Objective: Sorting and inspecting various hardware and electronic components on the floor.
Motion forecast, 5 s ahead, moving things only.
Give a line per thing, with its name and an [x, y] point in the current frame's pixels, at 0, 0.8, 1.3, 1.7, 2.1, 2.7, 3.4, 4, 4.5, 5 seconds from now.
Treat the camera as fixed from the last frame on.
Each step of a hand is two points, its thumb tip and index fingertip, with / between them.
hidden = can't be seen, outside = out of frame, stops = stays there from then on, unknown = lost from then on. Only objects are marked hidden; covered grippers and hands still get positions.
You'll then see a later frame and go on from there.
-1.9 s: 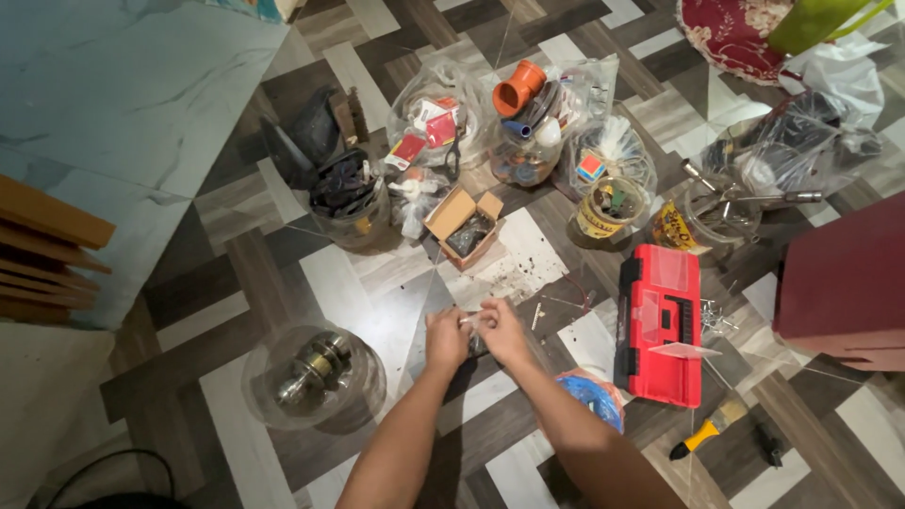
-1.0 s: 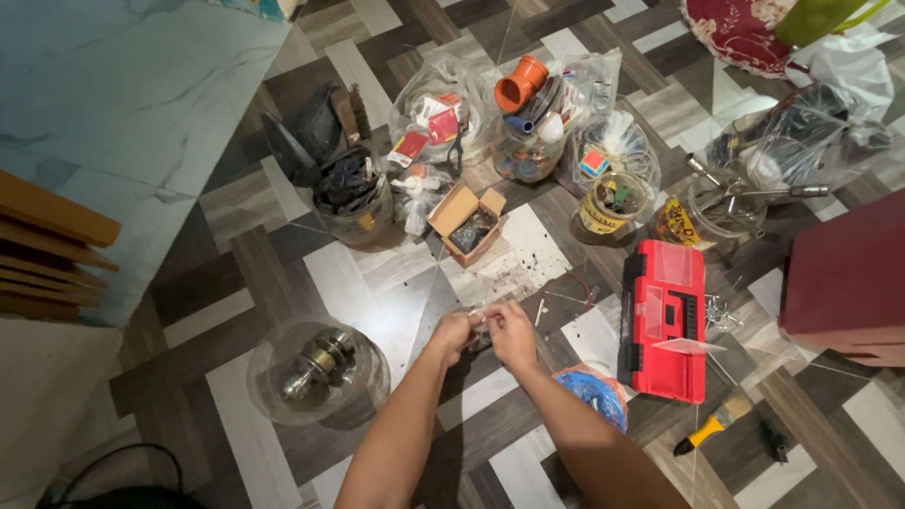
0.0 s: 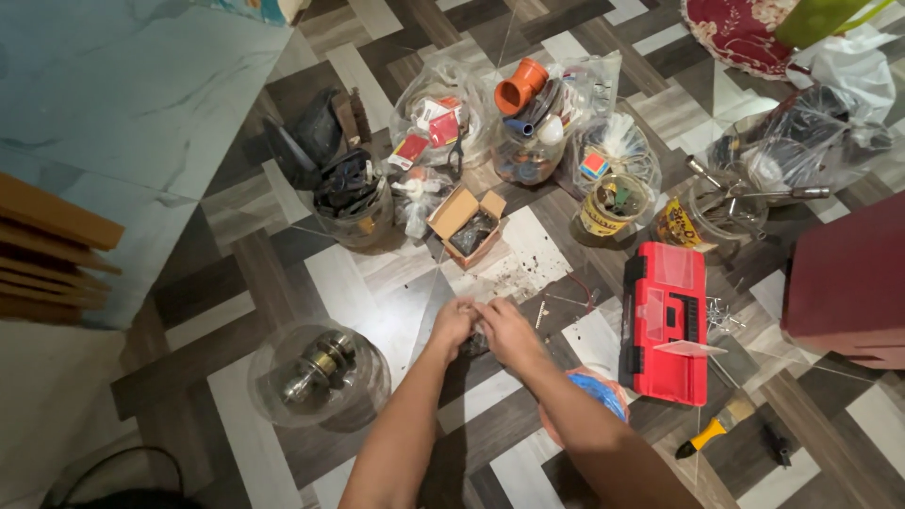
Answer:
small plastic bag of dark screws: [477, 338] [481, 333] [486, 327] [488, 323] [457, 305] [377, 272] [340, 263] [343, 278] stops
clear plastic tub with metal doorknob: [318, 373] [318, 373] [318, 373] [318, 373] [318, 373] [318, 373] [318, 373] [318, 373] [338, 357] [363, 336]
left hand: [477, 309]/[475, 300] [490, 334]/[490, 313] [488, 332]/[486, 316] [490, 329]/[490, 310] [474, 296]/[472, 287] [338, 242]/[337, 241] [352, 213]/[306, 219] [301, 300]/[291, 301] [311, 335]/[309, 329] [331, 312]/[335, 308]
right hand: [484, 323]/[478, 306] [486, 314]/[488, 311] [487, 314]/[488, 312] [490, 309]/[486, 311] [460, 282]/[459, 281] [500, 237]/[496, 235] [475, 260]/[476, 256] [440, 261]/[443, 248] [412, 195]/[408, 157] [431, 213]/[434, 195]

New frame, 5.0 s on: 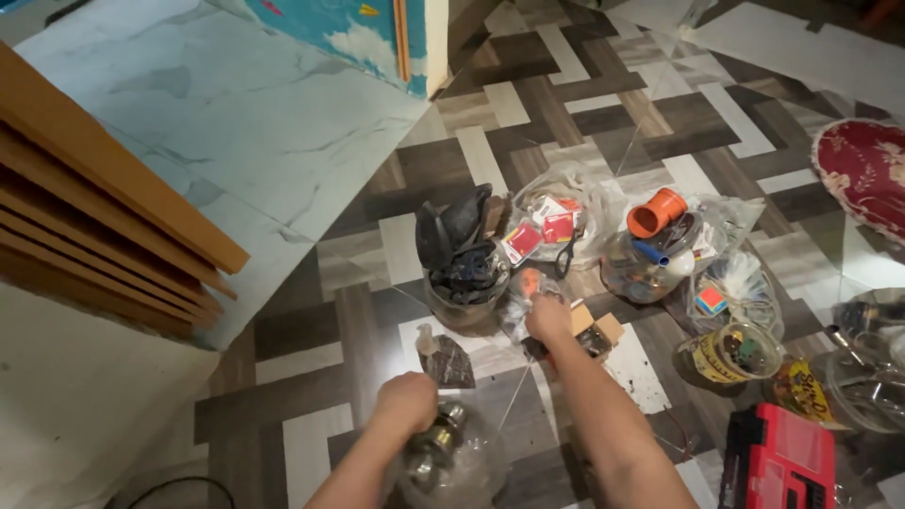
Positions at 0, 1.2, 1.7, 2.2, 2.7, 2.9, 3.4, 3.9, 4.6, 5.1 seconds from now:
clear plastic tub with metal doorknob: [450, 452] [509, 453] [515, 453] [518, 456] [508, 452] [511, 457] [512, 448] [505, 438] [487, 426] [443, 456]
clear bag of orange and black parts: [527, 297] [633, 362] [602, 400] [534, 470] [512, 457] [508, 453] [503, 453] [520, 463] [486, 444] [443, 476]
left hand: [418, 410]/[421, 405] [472, 417]/[469, 412] [478, 413]/[477, 409] [483, 410]/[482, 402] [475, 411]/[479, 404] [478, 412]/[479, 404] [482, 409]/[481, 400] [473, 417]/[473, 392] [441, 406]/[447, 395] [398, 429]/[398, 419]
right hand: [526, 316]/[533, 299] [678, 352]/[653, 345] [647, 372]/[626, 363] [546, 451]/[545, 438] [515, 461]/[523, 414] [506, 459]/[519, 409] [487, 477]/[501, 411] [520, 434]/[516, 407] [538, 418]/[530, 397] [493, 444]/[480, 426]

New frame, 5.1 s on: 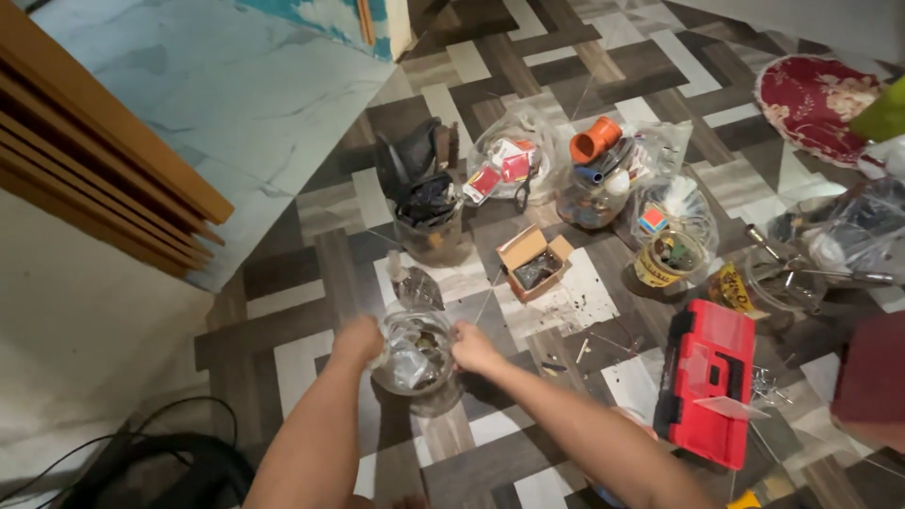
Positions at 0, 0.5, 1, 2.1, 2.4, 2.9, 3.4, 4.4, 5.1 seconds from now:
clear bag of orange and black parts: [410, 361] [420, 351] [431, 340] stops
orange and white cardboard box: [533, 264] [533, 264] [533, 264] [537, 278] [529, 278] [517, 288] [507, 284] [508, 280] [513, 280]
small yellow-labelled tub of parts: [669, 259] [669, 259] [679, 277] [591, 218] [552, 201] stops
left hand: [375, 338]/[375, 332] [460, 286]/[458, 259] [522, 308]/[530, 284] [536, 315]/[535, 302] [533, 314]/[533, 304] [522, 314]/[506, 301] [499, 300]/[487, 287] [516, 314]/[508, 297] [513, 280]/[504, 272]
right hand: [459, 346]/[448, 334] [538, 288]/[539, 267] [678, 304]/[691, 287] [585, 250]/[594, 244] [546, 236]/[554, 224] [542, 300]/[544, 308] [537, 266]/[543, 255] [545, 296]/[531, 274] [533, 267]/[529, 265]

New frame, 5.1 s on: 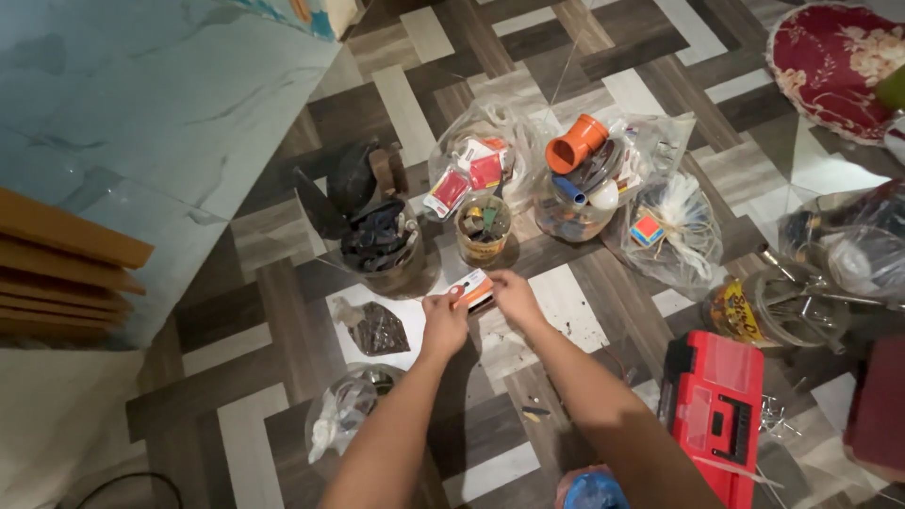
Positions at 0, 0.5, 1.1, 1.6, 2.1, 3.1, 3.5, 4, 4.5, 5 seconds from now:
orange and white cardboard box: [471, 294] [468, 303] [469, 309] [471, 309] [476, 309] [517, 200] [491, 213] [480, 202] stops
clear plastic bag with white knotted handles: [672, 230] [672, 230] [672, 230] [672, 230] [672, 230] [672, 230] [672, 230] [672, 230] [674, 235] [627, 280]
left hand: [463, 304]/[454, 293] [454, 323]/[445, 312] [453, 322]/[449, 319] [456, 327]/[436, 326] [452, 316]/[458, 311] [451, 300]/[448, 287] [460, 299]/[458, 289] [478, 303]/[477, 293] [503, 304]/[503, 295] [511, 311]/[511, 299]
right hand: [489, 284]/[486, 281] [482, 297]/[484, 290] [486, 300]/[491, 297] [490, 308]/[501, 299] [496, 302]/[502, 313] [541, 211]/[550, 223] [529, 222]/[537, 235] [615, 298]/[626, 282] [636, 295]/[637, 292] [594, 308]/[593, 308]

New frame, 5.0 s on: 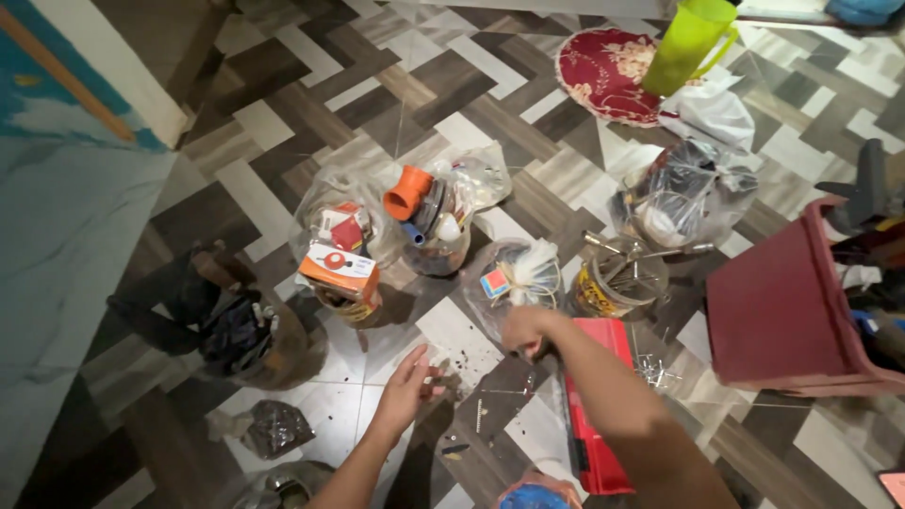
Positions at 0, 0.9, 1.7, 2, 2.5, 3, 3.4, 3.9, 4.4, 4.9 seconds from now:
clear plastic bag with white knotted handles: [515, 287] [535, 303] stops
small orange and blue box: [495, 283] [495, 283] [495, 283] [495, 283] [528, 292] [560, 259] [633, 349] [638, 381] [644, 410] [653, 387]
coiled white cable: [527, 293] [547, 285] [471, 414] [420, 397] [426, 385] [446, 373] [503, 388] [580, 473] [641, 474] [634, 447]
left hand: [423, 361]/[425, 347] [411, 384]/[413, 370] [447, 394]/[448, 381] [393, 379]/[398, 375] [414, 387]/[406, 366] [431, 376]/[424, 354] [480, 376]/[476, 365] [552, 442]/[549, 429] [559, 443]/[546, 401] [536, 421]/[525, 385]
right hand: [514, 319]/[514, 318] [548, 266]/[545, 267] [459, 397]/[456, 387] [542, 304]/[537, 291] [534, 297]/[519, 263] [544, 265]/[567, 233] [601, 332]/[619, 295] [536, 369]/[536, 389] [611, 377]/[625, 388] [623, 388]/[616, 386]

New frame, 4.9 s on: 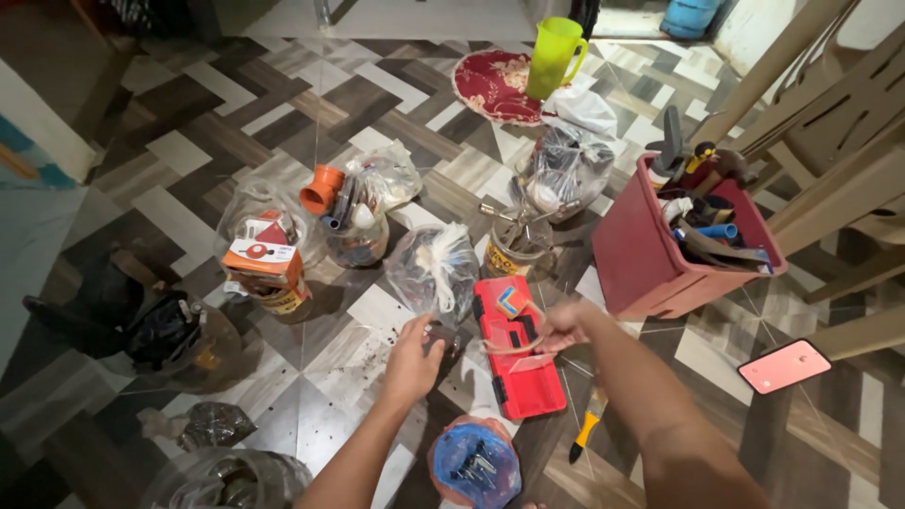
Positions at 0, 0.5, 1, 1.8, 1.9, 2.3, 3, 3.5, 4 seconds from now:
clear plastic bag with white knotted handles: [433, 270] [433, 270] [453, 244] [432, 251] [422, 264] [359, 343] [333, 380] [342, 367] [318, 396]
left hand: [440, 343]/[429, 314] [421, 326]/[399, 291] [412, 315]/[389, 282] [368, 305]/[341, 274] [357, 303]/[328, 275] [347, 322]/[322, 294] [329, 372]/[314, 372] [303, 370]/[303, 353] [312, 390]/[314, 379]
right hand: [538, 329]/[533, 328] [482, 279]/[487, 270] [459, 269]/[473, 238] [450, 207]/[459, 204] [435, 212]/[445, 207] [351, 291]/[356, 284] [332, 349]/[324, 336] [363, 300]/[370, 292] [339, 374]/[312, 368]

